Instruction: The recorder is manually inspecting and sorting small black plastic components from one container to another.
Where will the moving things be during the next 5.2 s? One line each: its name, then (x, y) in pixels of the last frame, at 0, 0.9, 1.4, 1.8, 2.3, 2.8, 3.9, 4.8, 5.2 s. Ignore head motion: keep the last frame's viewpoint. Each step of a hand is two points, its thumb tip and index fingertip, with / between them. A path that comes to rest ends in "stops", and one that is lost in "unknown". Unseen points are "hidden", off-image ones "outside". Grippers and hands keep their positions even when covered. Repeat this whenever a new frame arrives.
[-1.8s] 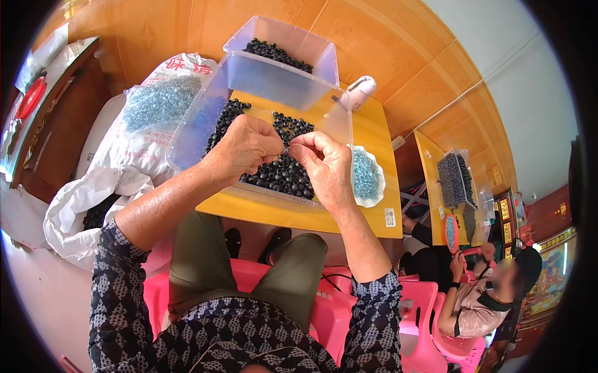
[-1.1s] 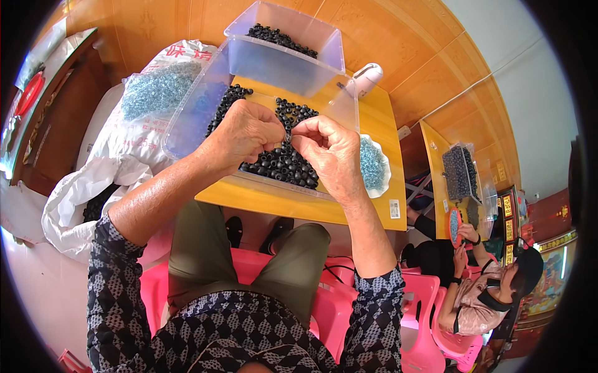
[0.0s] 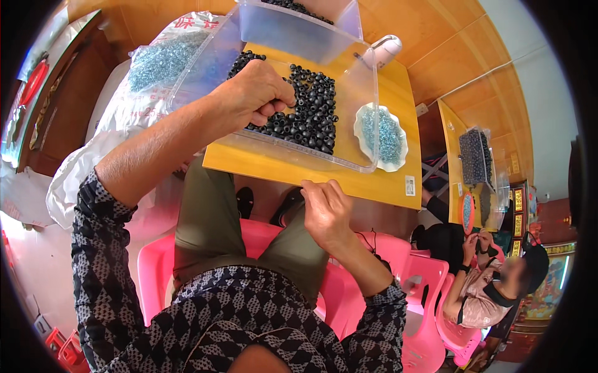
round black plastic shell: hidden (324, 130) (294, 201) (310, 208) (312, 204) (311, 203) (315, 208) (320, 204) (313, 196)
left hand: (296, 98)/(281, 101) (316, 124)/(313, 147) (294, 200)/(306, 196) (304, 204)/(309, 200) (303, 203)/(310, 197) (302, 201)/(311, 194) (314, 207)/(316, 205) (316, 202)/(325, 206) (310, 193)/(319, 199)
right hand: (311, 193)/(307, 184) (334, 140)/(335, 129) (328, 204)/(331, 195) (320, 213)/(326, 203) (319, 215)/(325, 210) (325, 213)/(332, 207) (319, 213)/(323, 206) (286, 83)/(283, 79) (272, 91)/(269, 93)

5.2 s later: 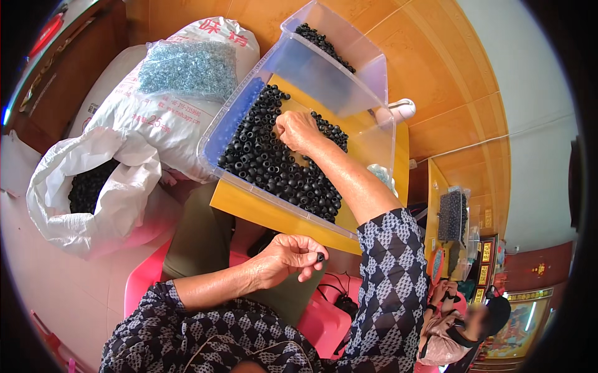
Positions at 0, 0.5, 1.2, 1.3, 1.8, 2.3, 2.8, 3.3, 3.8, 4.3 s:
round black plastic shell: (320, 256) (323, 265) (325, 276) (325, 276) (323, 277) (318, 272) (313, 270) (312, 274) (311, 272) (328, 277)
small black plastic cap: hidden (338, 187) (338, 277) (337, 280) (330, 281) (325, 272) hidden hidden hidden hidden
left hand: (319, 254)/(324, 259) (321, 264)/(327, 263) (325, 274)/(328, 272) (324, 274)/(326, 272) (321, 275)/(322, 271) (316, 270)/(318, 266) (309, 266)/(311, 268) (304, 274)/(308, 270) (306, 268)/(308, 269) (326, 279)/(328, 273)
right hand: (288, 133)/(285, 135) (341, 185)/(337, 180) (337, 281)/(345, 274) (336, 285)/(344, 278) (330, 283)/(337, 278) (325, 274)/(333, 270) (312, 274)/(328, 270) (309, 274)/(324, 273) (308, 269)/(321, 268) (323, 276)/(343, 273)

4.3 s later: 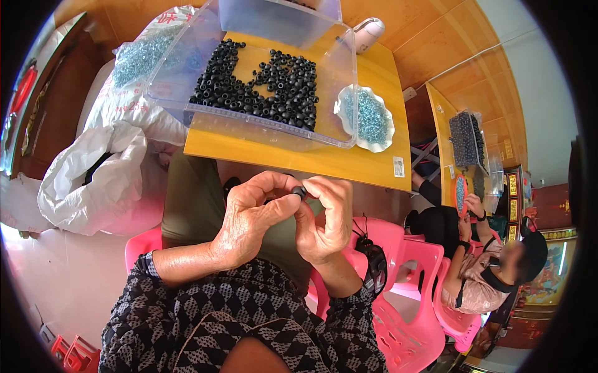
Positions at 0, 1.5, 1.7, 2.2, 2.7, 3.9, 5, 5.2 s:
round black plastic shell: hidden hidden hidden (294, 66) (304, 70) (293, 79) (299, 77) (300, 72)
small clear blue insert: hidden hidden hidden hidden hidden hidden (379, 107) (370, 98)
left hand: (293, 193)/(298, 189) (260, 69)/(264, 68) (257, 70)/(260, 67) (295, 62)/(296, 68) (299, 62)/(301, 69) (292, 70)/(294, 80) (294, 69)/(298, 74) (298, 67)/(301, 73)
right hand: (298, 198)/(311, 183) (350, 155)/(356, 150) (350, 155)/(357, 148) (338, 123)/(343, 120) (317, 73)/(316, 66) (356, 108)/(352, 105) (383, 107)/(381, 101) (376, 99)/(374, 91)

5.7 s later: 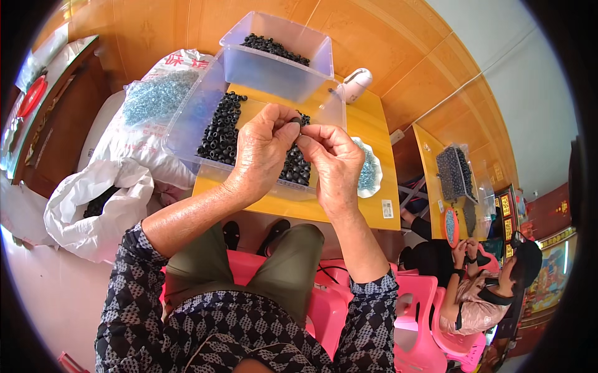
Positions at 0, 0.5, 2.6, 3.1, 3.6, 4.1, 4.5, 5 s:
round black plastic shell: (296, 122) hidden (284, 171) (280, 185) (277, 214) (271, 209) (273, 210) (280, 205)
small clear blue insert: (299, 135) (289, 142) hidden hidden hidden hidden hidden hidden
small black plastic cap: hidden hidden hidden hidden hidden hidden (262, 131) (298, 185)
left hand: (294, 126)/(294, 121) (287, 125)/(287, 128) (272, 166)/(281, 168) (270, 180)/(280, 182) (275, 210)/(282, 216) (264, 204)/(274, 211) (269, 207)/(276, 212) (271, 200)/(280, 204)
right hand: (301, 139)/(304, 130) (298, 145)/(302, 140) (294, 180)/(294, 164) (293, 190)/(290, 181) (284, 134)/(280, 127) (258, 125)/(257, 126) (265, 127)/(266, 130) (306, 177)/(306, 177)

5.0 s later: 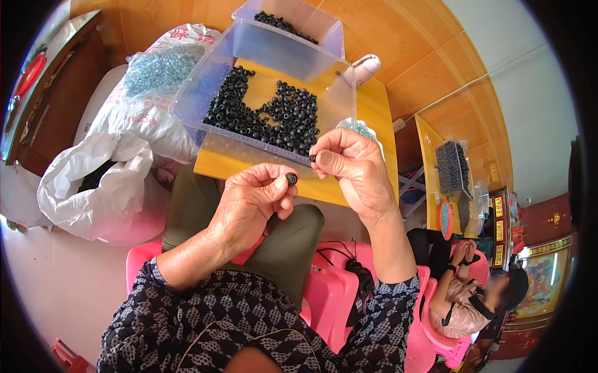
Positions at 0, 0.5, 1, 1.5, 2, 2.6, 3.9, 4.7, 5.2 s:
round black plastic shell: (292, 178) (295, 187) (292, 192) (294, 191) (292, 195) (295, 200) (294, 208) hidden hidden
small black plastic cap: (312, 159) (305, 185) (298, 191) (299, 190) hidden hidden hidden hidden hidden
left hand: (283, 173)/(292, 177) (287, 183)/(294, 184) (289, 190)/(292, 191) (287, 188)/(291, 190) (286, 191)/(289, 195) (284, 197)/(284, 204) (286, 210)/(290, 210) (288, 39)/(283, 46) (290, 48)/(298, 50)
right hand: (322, 150)/(320, 152) (313, 178)/(312, 179) (300, 187)/(303, 185) (301, 195)/(305, 187) (295, 203)/(303, 191) (295, 210)/(305, 192) (289, 211)/(301, 204) (332, 197)/(341, 185) (346, 172)/(351, 161)

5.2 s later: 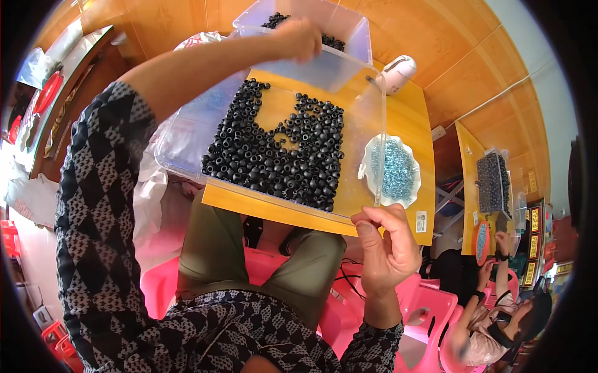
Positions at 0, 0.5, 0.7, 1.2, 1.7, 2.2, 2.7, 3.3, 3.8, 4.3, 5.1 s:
round black plastic shell: hidden hidden hidden (306, 139) (320, 162) (320, 169) (328, 150) (312, 162) (284, 112) (280, 125) (282, 130)
left hand: (305, 54)/(315, 55) (283, 123)/(287, 123) (280, 129)/(283, 128) (301, 138)/(309, 139) (315, 158)/(321, 145) (315, 160)/(319, 154) (319, 149)/(326, 144) (308, 158)/(312, 150) (280, 110)/(287, 111) (275, 123)/(281, 122) (277, 125)/(281, 126)
right hand: (364, 221)/(371, 210) (356, 221)/(360, 215) (352, 220)/(355, 214) (348, 188)/(348, 178) (327, 173)/(334, 154) (324, 179)/(336, 165) (325, 158)/(331, 141) (316, 170)/(323, 155) (328, 134)/(328, 115) (313, 196)/(301, 194) (301, 202)/(300, 201)

